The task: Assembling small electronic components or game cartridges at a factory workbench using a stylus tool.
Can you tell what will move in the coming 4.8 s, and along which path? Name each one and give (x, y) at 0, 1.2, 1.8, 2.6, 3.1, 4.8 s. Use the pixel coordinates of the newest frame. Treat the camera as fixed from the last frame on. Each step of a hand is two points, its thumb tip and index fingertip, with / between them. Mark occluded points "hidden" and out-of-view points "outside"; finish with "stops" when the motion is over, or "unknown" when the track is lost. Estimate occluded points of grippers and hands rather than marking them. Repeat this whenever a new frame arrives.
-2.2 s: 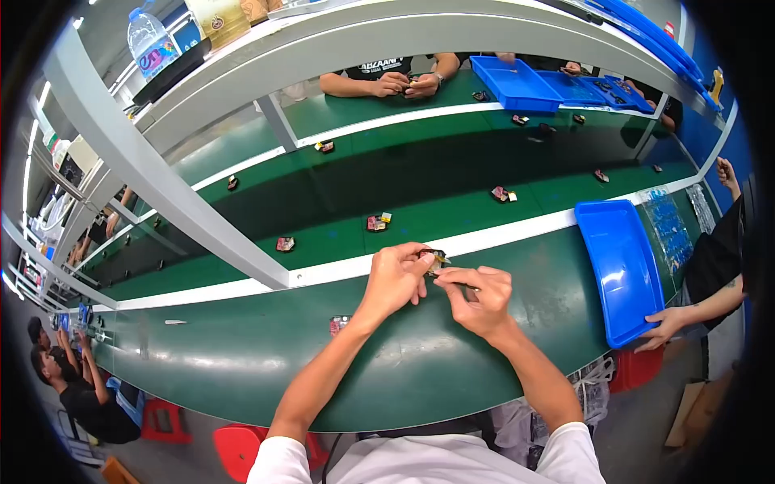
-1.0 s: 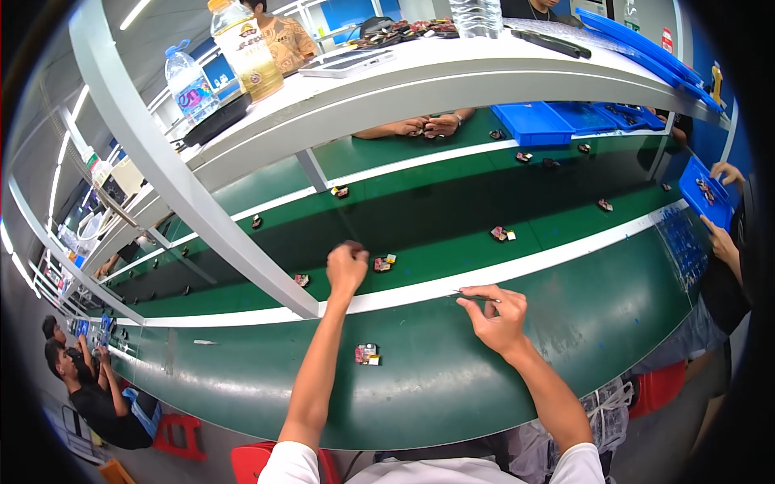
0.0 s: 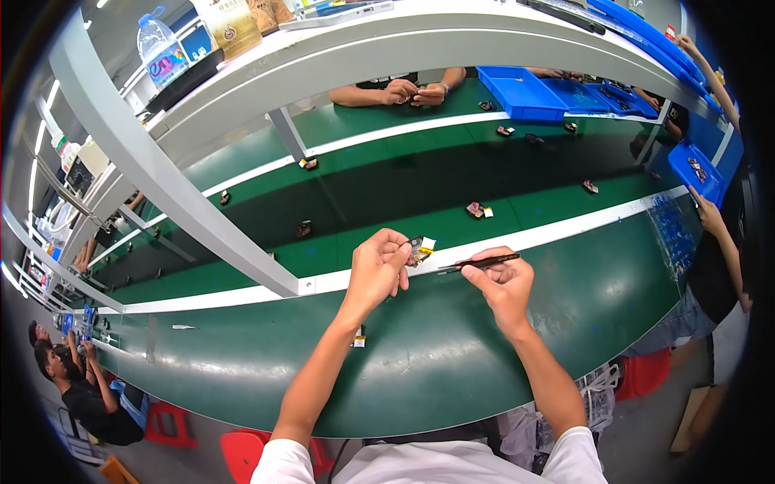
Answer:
black tweezers: (481, 261) (481, 263) (481, 264) (485, 274) (483, 276) (475, 293)
small black electronic module: (419, 250) (438, 266) (438, 269) (443, 268) stops
left hand: (407, 246)/(408, 248) (436, 264)/(433, 263) (434, 265)/(435, 260) (436, 260)/(442, 261) (434, 260)/(441, 258) (438, 270)/(438, 261)
right hand: (466, 269)/(475, 259) (463, 269)/(469, 261) (463, 274)/(468, 267) (463, 278)/(470, 273) (461, 279)/(469, 273) (457, 288)/(459, 287)

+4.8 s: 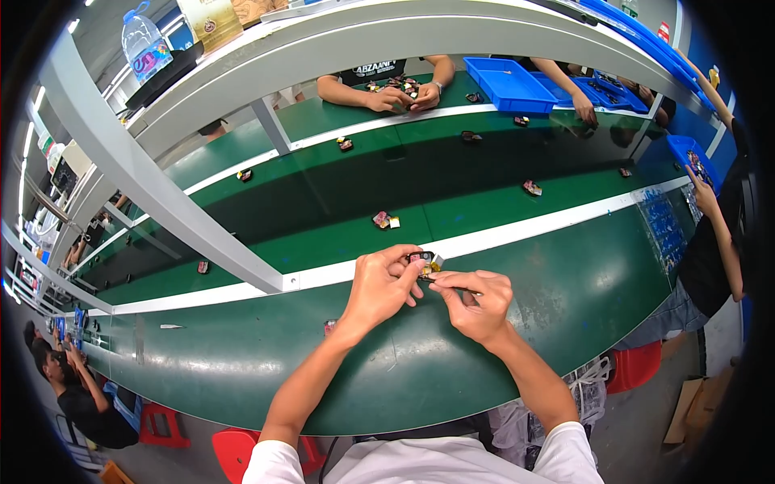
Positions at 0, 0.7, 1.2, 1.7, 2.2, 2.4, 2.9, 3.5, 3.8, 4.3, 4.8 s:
black tweezers: (460, 287) (454, 262) (451, 263) (461, 259) (467, 257) (466, 258) (466, 257) (475, 252) (472, 261) stops
small black electronic module: (425, 265) (313, 218) (297, 220) stops
small black electronic module: (385, 220) (385, 220) (376, 225) (395, 244) (420, 264) (422, 264) (425, 265) (432, 259) stops
left hand: (422, 263)/(422, 254) (308, 214)/(310, 212) (359, 216)/(354, 213) (380, 230)/(379, 232) (415, 249)/(414, 248) (417, 251)/(415, 249) (422, 254)/(419, 250) (422, 246)/(426, 248) stops
right hand: (442, 283)/(443, 282) (440, 264)/(446, 255) (440, 265)/(446, 257) (445, 265)/(453, 256) (447, 266)/(456, 258) (446, 266)/(454, 258) (447, 267)/(453, 258) (456, 260)/(462, 251) (451, 264)/(459, 259) stops

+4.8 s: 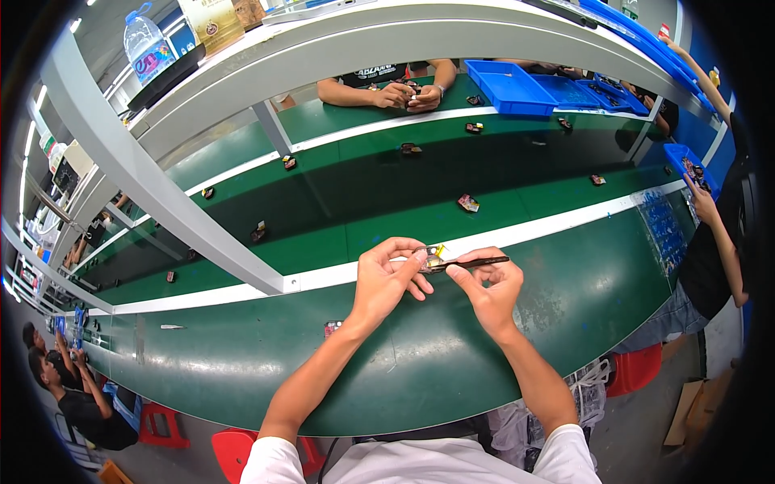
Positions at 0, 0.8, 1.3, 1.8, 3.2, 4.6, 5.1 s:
black tweezers: (472, 261) (467, 278) (469, 264) (458, 265) (467, 257) (472, 255) (478, 256)
small black electronic module: (431, 257) (437, 261) (401, 231) (294, 231) stops
small black electronic module: (467, 203) (467, 203) (467, 203) (467, 203) (430, 260) stops
left hand: (424, 252)/(426, 249) (427, 256)/(426, 252) (380, 224)/(381, 224) (420, 195)/(416, 194) (419, 251)/(420, 248) (427, 254)/(427, 253) (428, 250)/(432, 251)
right hand: (453, 268)/(461, 261) (444, 277)/(451, 273) (448, 264)/(456, 257) (441, 268)/(447, 260) (449, 264)/(458, 256) (454, 264)/(460, 257) (457, 261)/(465, 253)

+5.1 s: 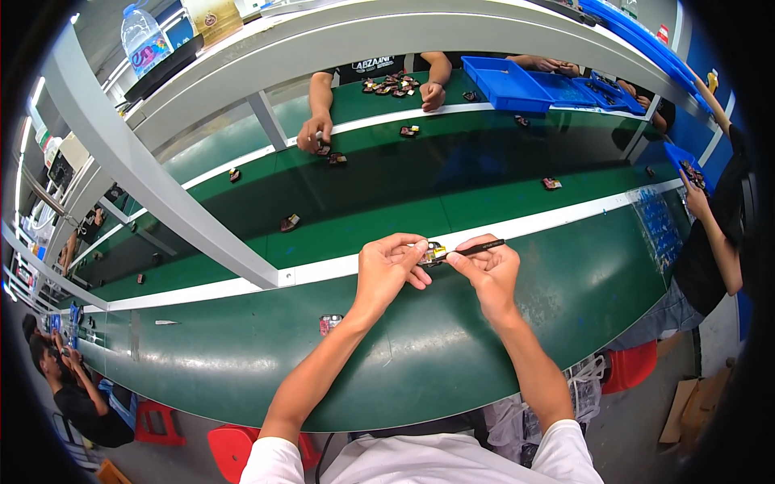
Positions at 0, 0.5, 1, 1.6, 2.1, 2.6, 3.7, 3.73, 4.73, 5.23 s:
black tweezers: (473, 249) (472, 254) (470, 258) (471, 257) (471, 253) (465, 263) (465, 242) (466, 241) (459, 244) (467, 248)
small black electronic module: (432, 253) (433, 251) (433, 251) (434, 248) (431, 248) (431, 251) (328, 214) (323, 215) (288, 222) (288, 222)
small black electronic module: (329, 323) (329, 323) (329, 323) (329, 323) (329, 323) (329, 323) (329, 323) (329, 323) (343, 317) (410, 239)
left hand: (423, 243)/(427, 244) (423, 240)/(428, 241) (421, 239)/(428, 240) (421, 239)/(426, 235) (421, 243)/(424, 237) (421, 244)/(424, 238) (353, 201)/(351, 201) (345, 201)/(341, 201) (333, 308)/(329, 308) (399, 231)/(400, 229)

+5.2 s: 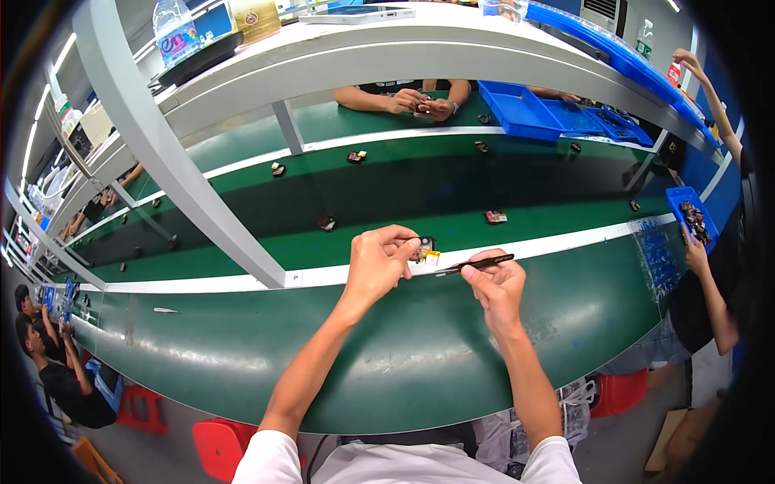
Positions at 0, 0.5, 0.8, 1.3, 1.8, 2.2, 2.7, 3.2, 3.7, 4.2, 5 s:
black tweezers: (477, 264) (474, 267) (474, 266) (475, 265) (484, 267) (484, 272) (483, 276) (482, 274) (482, 275) (480, 280) (462, 286)
small black electronic module: (424, 250) (436, 262) (438, 265) (438, 265) (442, 264) (444, 262) (444, 260) (446, 261) (444, 261) (450, 265) (463, 261)
left hand: (415, 242)/(415, 241) (425, 252)/(426, 253) (429, 256)/(430, 255) (431, 256)/(432, 254) (436, 252)/(438, 255) (439, 253)/(442, 258) (437, 253)/(441, 256) (437, 255)/(439, 257) (433, 253)/(439, 256) (436, 256)/(439, 258) (421, 258)/(421, 252)
right hand: (465, 269)/(473, 261) (456, 272)/(464, 266) (456, 272)/(464, 262) (459, 270)/(465, 264) (463, 272)/(472, 264) (463, 274)/(472, 270) (460, 276)/(470, 272) (461, 275)/(470, 271) (460, 278)/(469, 272) (457, 281)/(464, 278) (447, 281)/(454, 281)

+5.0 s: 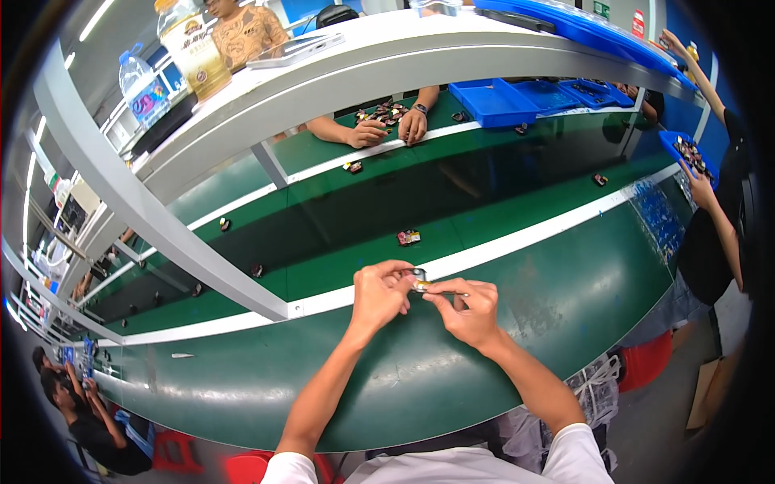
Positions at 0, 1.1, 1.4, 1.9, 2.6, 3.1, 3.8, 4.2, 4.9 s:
black tweezers: (448, 294) (444, 279) (446, 279) (443, 281) (444, 281) (443, 281) (447, 281) (442, 284) (467, 267)
small black electronic module: (417, 280) (308, 239) stops
small black electronic module: (408, 237) (392, 245) (395, 247) (411, 263) (406, 270) (401, 271) (403, 270) (399, 272) (407, 272)
left hand: (406, 273)/(406, 267) (385, 241)/(375, 242) (387, 244)/(384, 245) (398, 264)/(399, 265) (393, 275)/(393, 271) (392, 276)/(393, 271) (396, 275)/(397, 270) (394, 275)/(395, 270) (410, 279)/(413, 273)
right hand: (433, 292)/(438, 291) (432, 283)/(438, 277) (434, 283)/(440, 276) (435, 283)/(443, 282) (435, 285)/(444, 284) (432, 285)/(439, 279) (435, 285)/(440, 278) (433, 287)/(438, 279) (450, 274)/(456, 267)

